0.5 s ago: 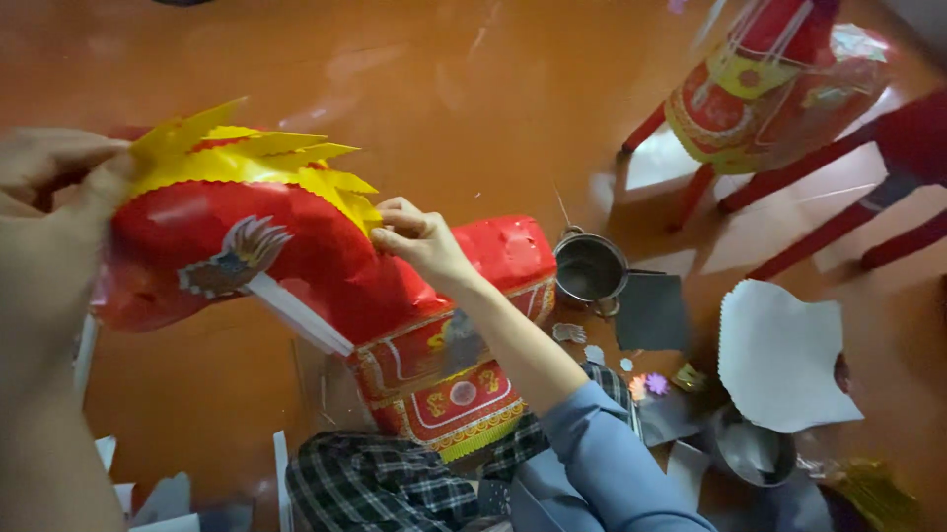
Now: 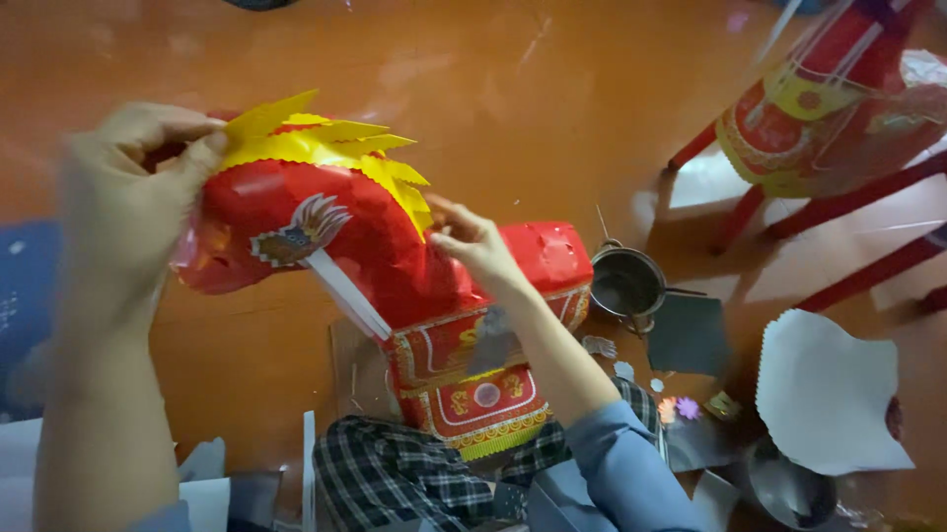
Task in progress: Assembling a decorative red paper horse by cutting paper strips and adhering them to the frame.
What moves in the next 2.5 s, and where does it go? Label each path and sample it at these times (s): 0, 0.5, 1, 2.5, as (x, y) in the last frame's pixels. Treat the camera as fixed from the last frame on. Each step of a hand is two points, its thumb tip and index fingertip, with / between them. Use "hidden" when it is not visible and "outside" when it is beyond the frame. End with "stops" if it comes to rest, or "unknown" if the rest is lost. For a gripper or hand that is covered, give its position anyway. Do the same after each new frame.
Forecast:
red paper horse: (414, 296) (421, 289) (420, 293) (476, 232)
left hand: (220, 136)/(222, 125) (228, 136)/(231, 121) (161, 139)/(128, 57) (439, 388)/(451, 376)
right hand: (431, 235)/(431, 199) (419, 221)/(425, 185) (462, 256)/(469, 223) (398, 281)/(432, 256)

